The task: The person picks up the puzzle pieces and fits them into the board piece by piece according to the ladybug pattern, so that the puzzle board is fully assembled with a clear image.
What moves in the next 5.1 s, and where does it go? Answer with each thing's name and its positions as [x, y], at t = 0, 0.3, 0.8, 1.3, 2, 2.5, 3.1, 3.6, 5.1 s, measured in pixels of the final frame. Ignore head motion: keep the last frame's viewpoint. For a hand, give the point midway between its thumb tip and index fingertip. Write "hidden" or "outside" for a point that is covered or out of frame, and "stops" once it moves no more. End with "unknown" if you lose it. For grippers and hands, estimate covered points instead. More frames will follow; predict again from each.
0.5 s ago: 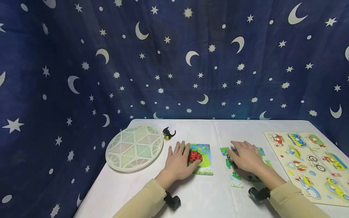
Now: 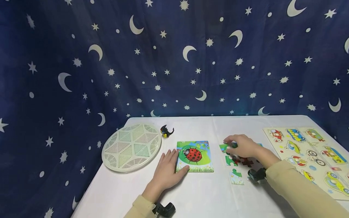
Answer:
green and blue corner puzzle piece: [224, 148] [224, 147] [224, 147] [226, 146] [215, 147] [207, 147] [197, 146] [191, 145] [183, 145]
right hand: [226, 148] [226, 148] [226, 150] [228, 149] [218, 147] [210, 148] [202, 149] [197, 147] [194, 145]

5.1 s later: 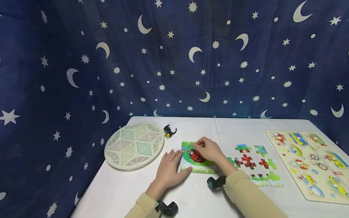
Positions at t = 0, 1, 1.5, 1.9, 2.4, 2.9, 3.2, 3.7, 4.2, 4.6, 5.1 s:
right hand: [197, 146] [222, 146] [239, 145] [245, 148] [246, 149] [247, 150] [247, 149] [246, 148] [248, 145] [247, 147] [244, 147]

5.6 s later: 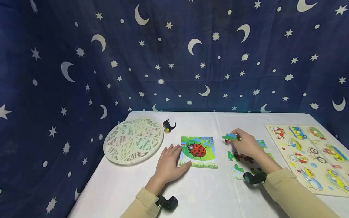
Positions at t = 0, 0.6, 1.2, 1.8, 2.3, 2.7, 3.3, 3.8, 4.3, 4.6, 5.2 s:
blue, green and red edge puzzle piece: [230, 138] [217, 139] [205, 141] [200, 141] stops
right hand: [233, 138] [220, 139] [210, 141] [204, 141] [201, 143] [201, 143] [200, 142] [199, 143] [202, 140] [208, 138] [227, 138]

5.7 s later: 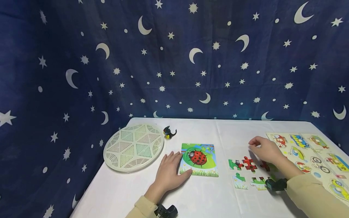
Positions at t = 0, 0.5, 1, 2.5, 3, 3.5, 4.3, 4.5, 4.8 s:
blue and green leafy corner puzzle piece: [261, 152] [261, 152] [261, 151] [240, 143] [233, 146] [224, 148] [212, 149] [211, 149] [209, 148]
right hand: [252, 146] [267, 153] [266, 153] [243, 143] [236, 145] [226, 147] [216, 149] [214, 150] [212, 150]

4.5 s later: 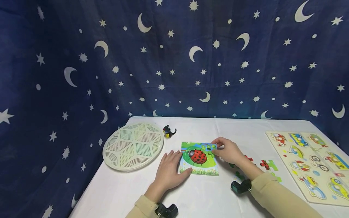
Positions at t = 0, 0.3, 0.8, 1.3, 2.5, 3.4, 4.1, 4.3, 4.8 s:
right hand: [214, 149] [212, 149] [209, 148] [209, 149] [208, 149] [207, 151] [219, 145] [226, 149] [233, 159]

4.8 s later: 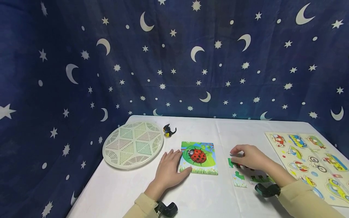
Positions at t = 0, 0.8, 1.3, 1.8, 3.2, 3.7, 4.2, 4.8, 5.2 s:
green puzzle piece with ladybug head: [233, 163] [234, 162] [236, 162] [236, 161] [217, 157] [205, 157] [196, 154] [189, 155] [189, 155]
right hand: [233, 159] [238, 165] [242, 166] [240, 165] [221, 159] [209, 160] [200, 158] [193, 157] [194, 158]

